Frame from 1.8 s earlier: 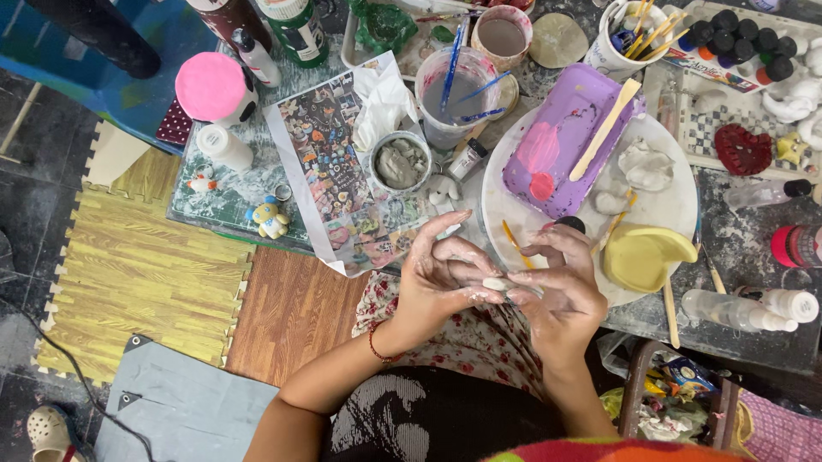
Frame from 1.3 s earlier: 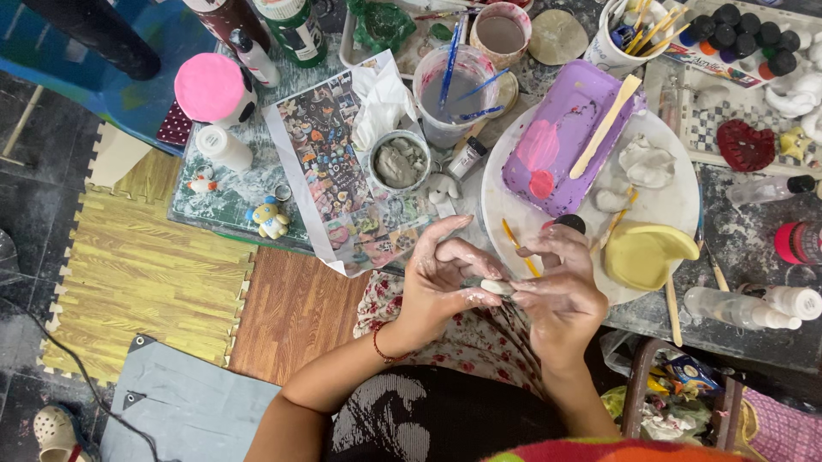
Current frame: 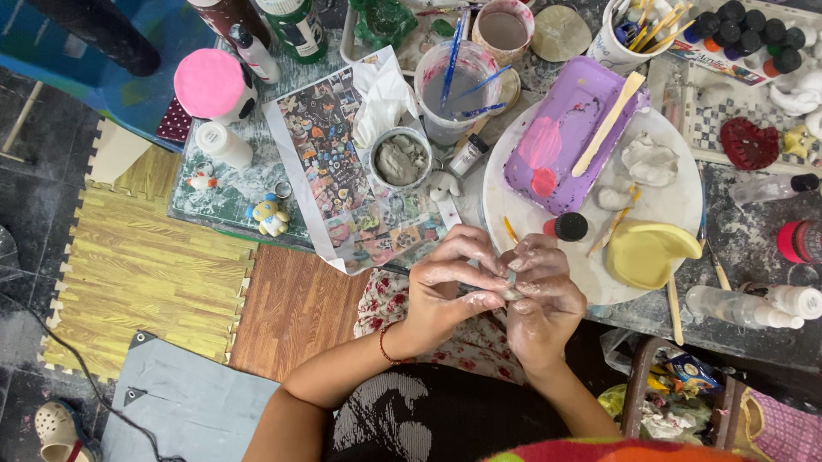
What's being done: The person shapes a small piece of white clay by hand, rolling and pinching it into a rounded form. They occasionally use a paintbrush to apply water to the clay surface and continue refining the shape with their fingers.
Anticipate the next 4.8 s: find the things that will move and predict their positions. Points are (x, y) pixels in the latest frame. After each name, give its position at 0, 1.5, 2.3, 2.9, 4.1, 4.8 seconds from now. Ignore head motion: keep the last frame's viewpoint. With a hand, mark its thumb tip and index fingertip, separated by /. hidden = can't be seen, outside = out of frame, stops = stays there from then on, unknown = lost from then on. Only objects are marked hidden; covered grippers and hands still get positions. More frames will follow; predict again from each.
small white clay piece: (507, 291) (508, 262) (497, 257) stops
left hand: (502, 308)/(502, 287) (500, 271)/(501, 251) (490, 260)/(492, 249) (492, 271)/(476, 214) (487, 268)/(453, 198) (486, 266)/(445, 189)
right hand: (519, 306)/(523, 290) (524, 273)/(523, 262) (509, 272)/(512, 261) (513, 267)/(511, 258) (514, 267)/(518, 257) (508, 265)/(512, 254)

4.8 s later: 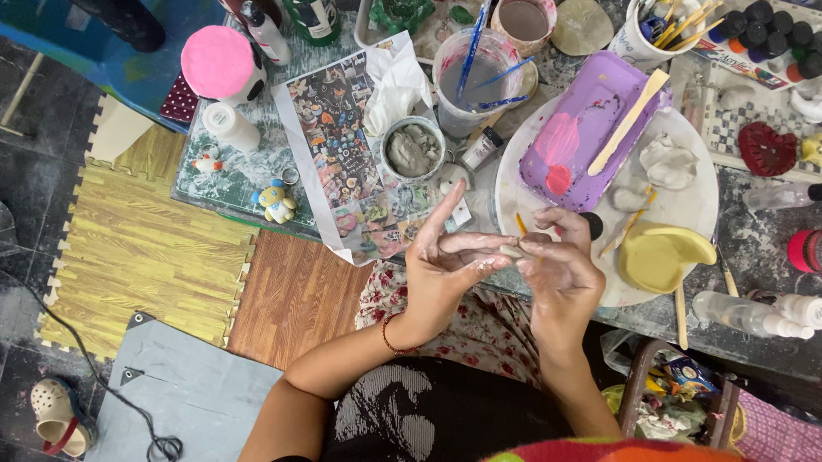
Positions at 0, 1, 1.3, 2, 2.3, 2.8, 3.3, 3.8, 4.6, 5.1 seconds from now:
small white clay piece: (512, 252) (505, 268) (472, 235) (450, 201) (460, 204) (464, 205) (466, 208) (468, 209) (472, 225) (475, 223)
long blue paintbrush with orange bristles: (500, 103) (500, 103) (505, 90) (520, 55) (522, 54) (519, 54) (524, 66) (527, 71) (596, 278) (614, 280)
left hand: (498, 262)/(458, 182) (498, 285)/(466, 207) (479, 250)/(451, 191) (457, 216)/(433, 165) (466, 220)/(450, 172) (468, 221)/(455, 175) (470, 222)/(456, 176) (472, 224)/(456, 177) (471, 240)/(464, 193) (473, 237)/(463, 188)
right hand: (521, 262)/(526, 251) (517, 282)/(525, 271) (535, 239)/(543, 212) (554, 44)/(553, 35) (551, 58)/(557, 48) (543, 69)/(559, 62) (552, 87)/(558, 76) (566, 97)/(558, 80) (692, 322)/(713, 315) (710, 327)/(726, 318)

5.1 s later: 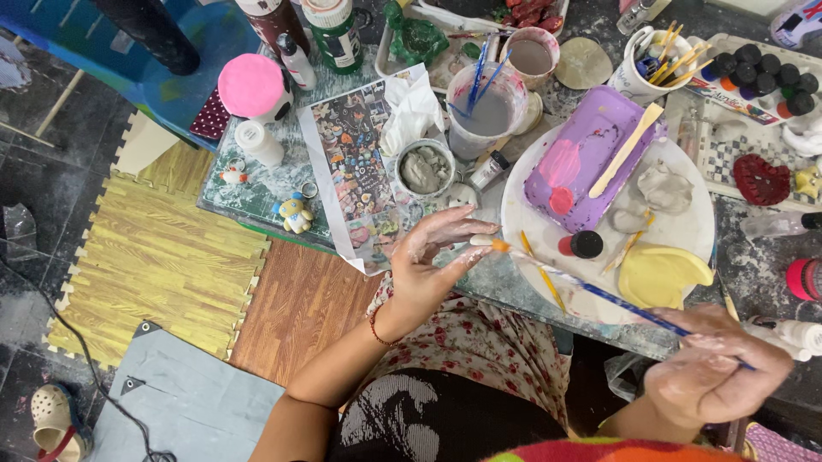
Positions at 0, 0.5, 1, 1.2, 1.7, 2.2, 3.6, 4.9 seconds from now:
small white clay piece: (482, 240) (478, 232) (485, 240) (488, 242) (482, 242) (477, 238) (489, 260) (495, 262)
long blue paintbrush with orange bristles: (614, 300) (618, 304) (624, 315) (619, 316) (617, 312) (618, 311) (496, 131) (496, 131)
left hand: (479, 253)/(471, 207) (477, 247)/(468, 190) (482, 253)/(477, 196) (484, 254)/(482, 203) (481, 254)/(477, 194) (476, 249)/(473, 193) (485, 274)/(469, 222) (491, 278)/(467, 228)
right hand: (706, 347)/(722, 339) (703, 347)/(723, 340) (725, 357)/(736, 346) (712, 361)/(732, 353) (726, 367)/(736, 354) (680, 362)/(716, 347) (506, 317)/(509, 270) (504, 330)/(511, 272)

